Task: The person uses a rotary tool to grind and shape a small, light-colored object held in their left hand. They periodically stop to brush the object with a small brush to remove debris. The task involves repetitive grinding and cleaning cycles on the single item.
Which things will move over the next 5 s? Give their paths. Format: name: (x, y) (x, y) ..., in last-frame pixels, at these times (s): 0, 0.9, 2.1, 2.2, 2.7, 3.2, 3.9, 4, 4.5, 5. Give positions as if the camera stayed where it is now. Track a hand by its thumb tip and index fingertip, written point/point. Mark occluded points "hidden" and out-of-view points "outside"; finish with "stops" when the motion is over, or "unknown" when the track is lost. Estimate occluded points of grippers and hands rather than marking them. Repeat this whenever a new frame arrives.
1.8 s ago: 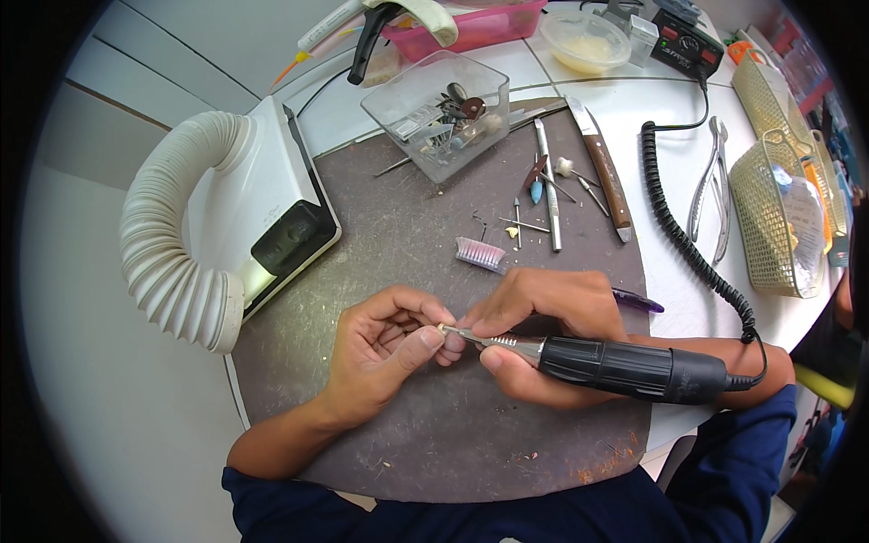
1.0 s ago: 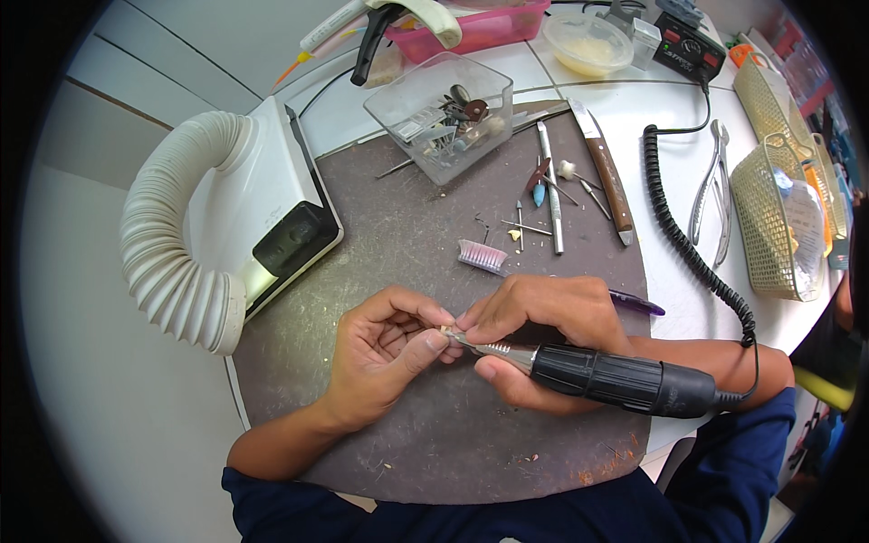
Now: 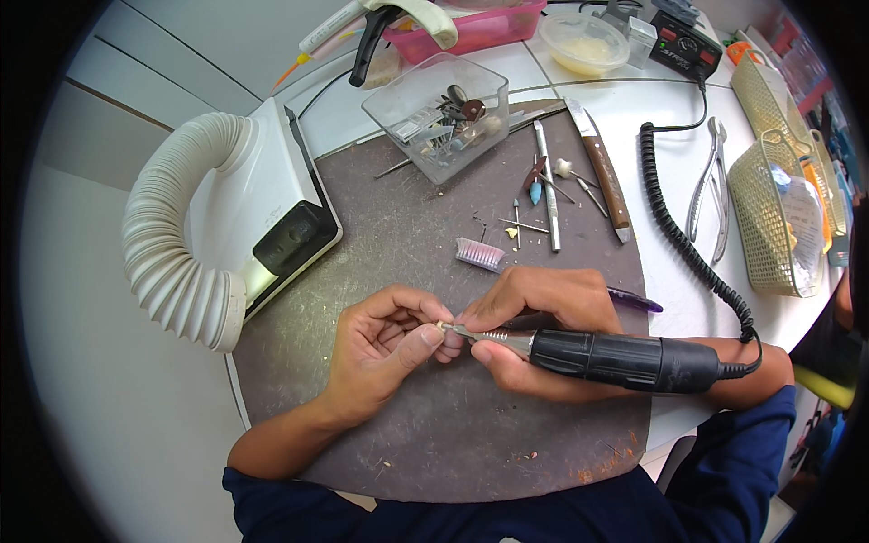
black rotary tool handpiece: (597, 357) (599, 356) (612, 368) (613, 365) (702, 169) (673, 155) (665, 158) stops
small cream-colored dental crown: (442, 326) (442, 324) (439, 320) (438, 315) (468, 325) (465, 322) (453, 316) stops
purple toothbrush with pink bristles: (481, 254) (481, 254) (481, 254) (481, 254) (481, 254) (481, 254) (495, 236) (525, 272) (475, 337) (580, 398)
right hand: (489, 346)/(486, 328) (490, 345)/(486, 327) (497, 348)/(494, 325) (497, 340)/(500, 319) (650, 191)/(660, 205) (670, 181)/(690, 137) (610, 275)/(613, 267) (621, 286)/(616, 273) (606, 333)/(595, 297) (614, 351)/(604, 294)

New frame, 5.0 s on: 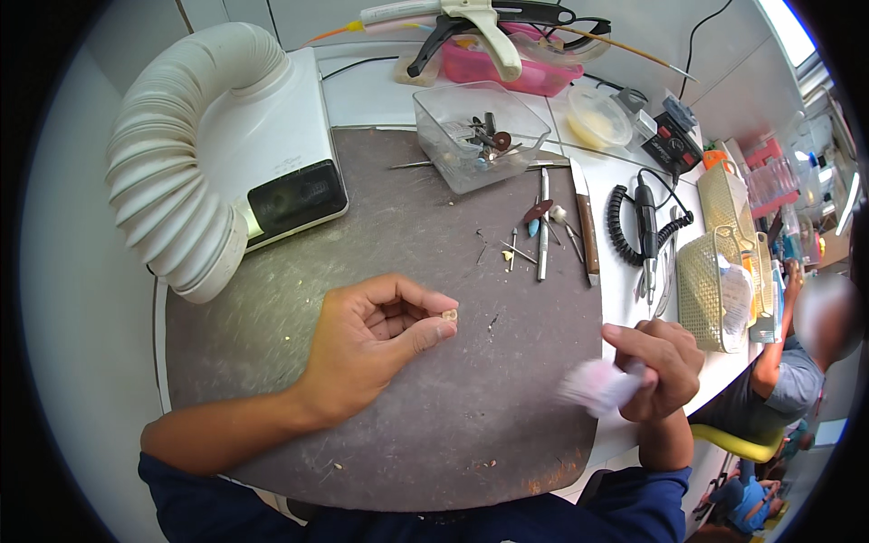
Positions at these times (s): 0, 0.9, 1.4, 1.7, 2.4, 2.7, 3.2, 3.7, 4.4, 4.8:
small cream-colored dental crown: (449, 316) (458, 325) (433, 294) (435, 288) (442, 292) (443, 292) (441, 289) (441, 292) (440, 296) (442, 304)
purple toothbrush with pink bristles: (595, 387) (426, 338) (520, 272) (495, 284) (502, 324) (477, 311) (466, 301) (462, 299) (464, 319) (471, 267)
left hand: (447, 330)/(446, 309) (453, 334)/(458, 317) (434, 301)/(446, 286) (432, 292)/(449, 279) (429, 293)/(436, 286) (434, 297)/(431, 286) (428, 291)/(431, 289) (429, 295)/(429, 293) (429, 304)/(426, 295) (438, 315)/(448, 296)
right hand: (597, 363)/(594, 316) (521, 361)/(510, 327) (588, 309)/(588, 277) (575, 312)/(569, 283) (574, 340)/(563, 304) (564, 338)/(550, 300) (557, 333)/(544, 297) (553, 330)/(542, 298) (554, 339)/(549, 318) (555, 318)/(567, 292)

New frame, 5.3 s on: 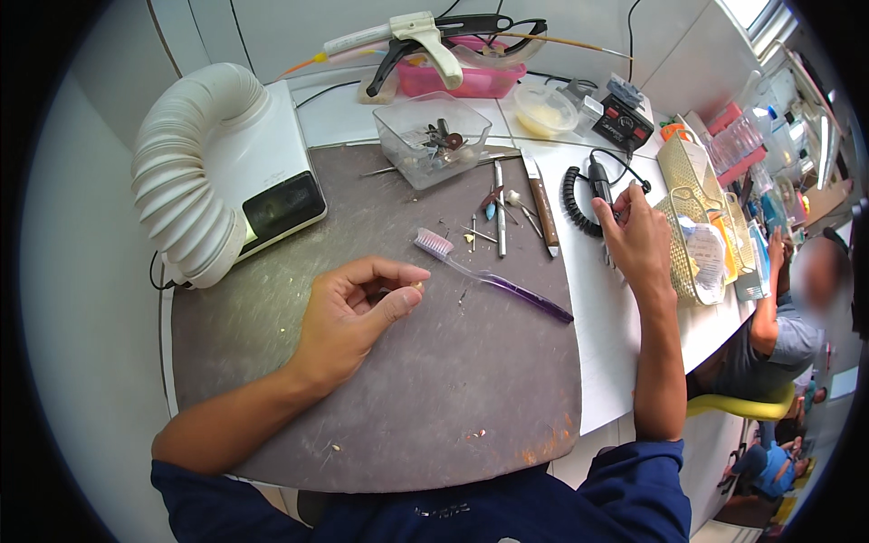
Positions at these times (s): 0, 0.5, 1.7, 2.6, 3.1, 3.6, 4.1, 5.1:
black rotary tool handpiece: (602, 193) (599, 199) (510, 316) (514, 319) (510, 316) (507, 320) (506, 318) (516, 316)
small cream-colored dental crown: (418, 286) (419, 288) (426, 295) (432, 297) (422, 295) (419, 298) (425, 303) (420, 295)
left hand: (417, 298)/(421, 278) (419, 304)/(424, 280) (420, 308)/(419, 285) (396, 323)/(400, 330) (410, 309)/(406, 293) (411, 310)/(406, 293) (418, 316)/(415, 296) (411, 305)/(411, 288)
right hand: (599, 204)/(621, 215) (590, 220)/(617, 253) (428, 306)/(429, 280) (441, 309)/(446, 290) (435, 296)/(435, 279) (432, 306)/(435, 282) (428, 312)/(435, 291) (438, 300)/(438, 281)

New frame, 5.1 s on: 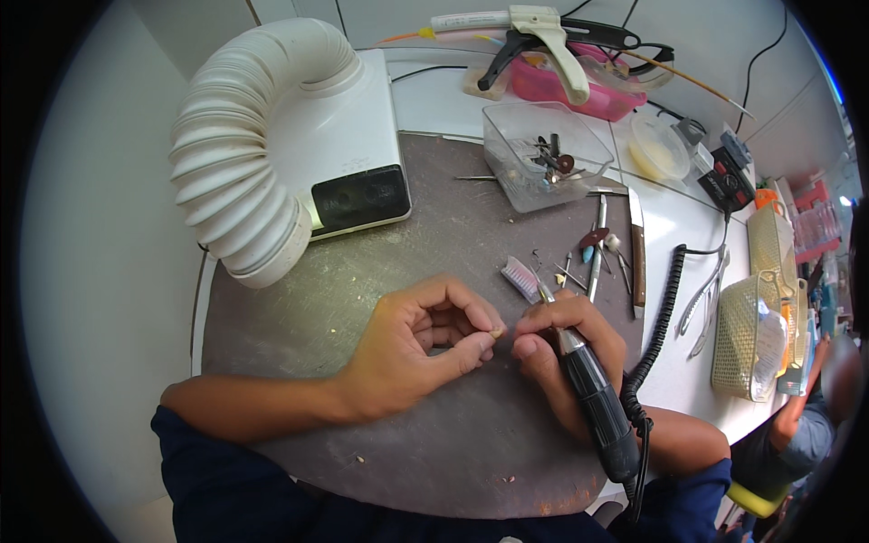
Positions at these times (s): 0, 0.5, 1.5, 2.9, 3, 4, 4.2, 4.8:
black rotary tool handpiece: (593, 388) (629, 389) (620, 394) (599, 401) (597, 402) (592, 410) stops
small cream-colored dental crown: (497, 333) (484, 317) (484, 321) (484, 329) stops
left hand: (485, 341)/(489, 322) (478, 329)/(483, 305) (477, 333)/(487, 311) (480, 340)/(483, 318) stops
right hand: (516, 345)/(522, 325) (535, 354)/(539, 329) (531, 364)/(537, 339) (511, 365)/(524, 339) (509, 365)/(523, 340) stops

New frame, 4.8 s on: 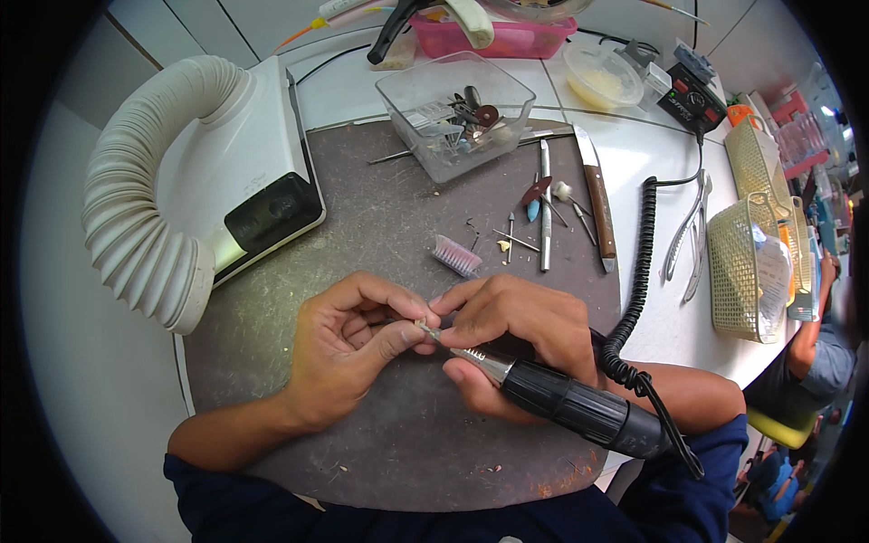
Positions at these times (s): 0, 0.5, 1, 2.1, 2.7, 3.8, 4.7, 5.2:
black rotary tool handpiece: (554, 399) (559, 392) (568, 385) (570, 376) (573, 378) (570, 383) (583, 380) (570, 411)
right hand: (455, 365)/(460, 336) (456, 361)/(460, 336) (460, 357)/(465, 329) (462, 351)/(465, 325) (465, 355)/(466, 324) (461, 357)/(465, 330) (472, 352)/(477, 329) (467, 379)/(476, 358)

